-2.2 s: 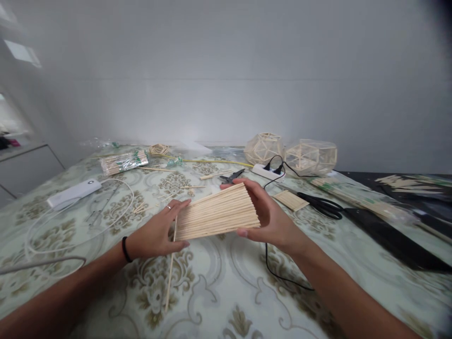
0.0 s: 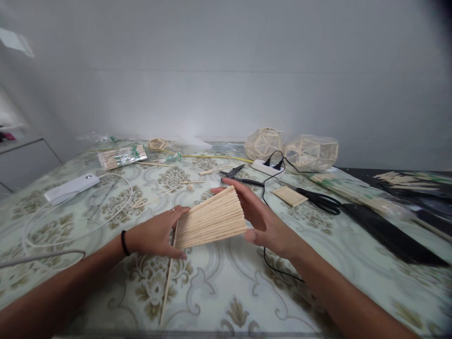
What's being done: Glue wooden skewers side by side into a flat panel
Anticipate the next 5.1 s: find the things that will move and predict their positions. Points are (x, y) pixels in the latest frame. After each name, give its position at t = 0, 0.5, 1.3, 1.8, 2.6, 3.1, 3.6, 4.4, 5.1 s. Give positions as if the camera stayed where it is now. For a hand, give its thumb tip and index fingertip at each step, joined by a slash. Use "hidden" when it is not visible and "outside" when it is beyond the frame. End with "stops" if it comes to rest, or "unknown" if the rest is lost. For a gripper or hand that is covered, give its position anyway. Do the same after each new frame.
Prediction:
right hand: (244, 241)/(223, 181) (230, 240)/(223, 180) (230, 244)/(228, 178) (225, 242)/(230, 169) (227, 249)/(225, 175) (225, 247)/(221, 177) stops

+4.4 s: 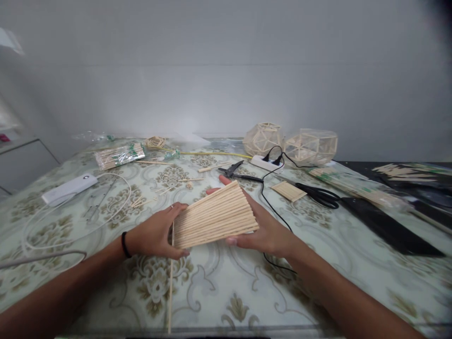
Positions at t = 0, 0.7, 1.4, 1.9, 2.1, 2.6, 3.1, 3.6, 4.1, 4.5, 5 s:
left hand: (186, 254)/(192, 209) (185, 252)/(191, 209) (185, 253)/(190, 208) (185, 252)/(191, 210) (185, 253)/(192, 210) (180, 251)/(191, 208) (179, 246)/(191, 209) (182, 243)/(190, 209) (180, 246)/(188, 211) stops
right hand: (225, 246)/(218, 177) (225, 247)/(219, 178) (219, 253)/(212, 180) (213, 256)/(210, 185) (214, 258)/(209, 196) (224, 257)/(215, 191) (224, 258)/(217, 184) (226, 255)/(219, 185) (223, 249)/(219, 186) stops

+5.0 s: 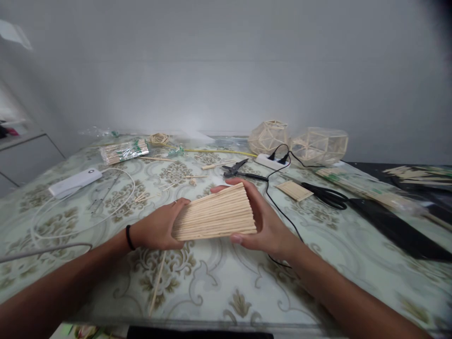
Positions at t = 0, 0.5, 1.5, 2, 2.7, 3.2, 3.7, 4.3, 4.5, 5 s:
right hand: (226, 242)/(226, 185) (226, 241)/(226, 184) (226, 243)/(226, 185) (226, 242)/(227, 185) (227, 242)/(226, 185) (226, 241)/(226, 185) (225, 242)/(226, 185) (225, 243)/(225, 188) (224, 242)/(224, 189) (238, 250)/(225, 186)

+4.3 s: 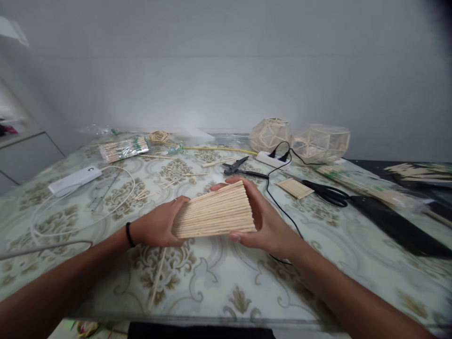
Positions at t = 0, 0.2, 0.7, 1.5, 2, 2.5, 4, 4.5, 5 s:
right hand: (225, 240)/(226, 185) (224, 240)/(225, 186) (238, 247)/(225, 183) (241, 233)/(227, 183) (229, 245)/(226, 183) (224, 243)/(224, 177) (220, 243)/(224, 176) (220, 246)/(224, 181) (219, 247)/(224, 182)

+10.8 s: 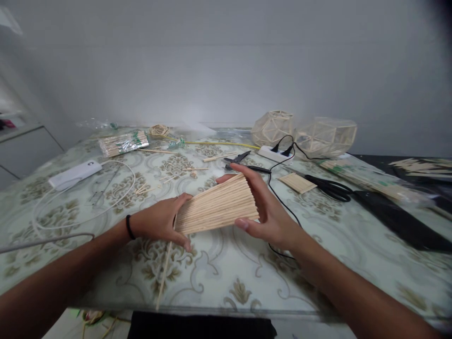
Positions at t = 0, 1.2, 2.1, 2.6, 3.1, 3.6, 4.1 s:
left hand: (192, 248)/(195, 203) (195, 213)/(191, 216) (196, 215)/(191, 219) stops
right hand: (230, 225)/(229, 167) (223, 195)/(229, 225) (225, 197)/(230, 229) (229, 203)/(228, 231) (220, 205)/(231, 231) stops

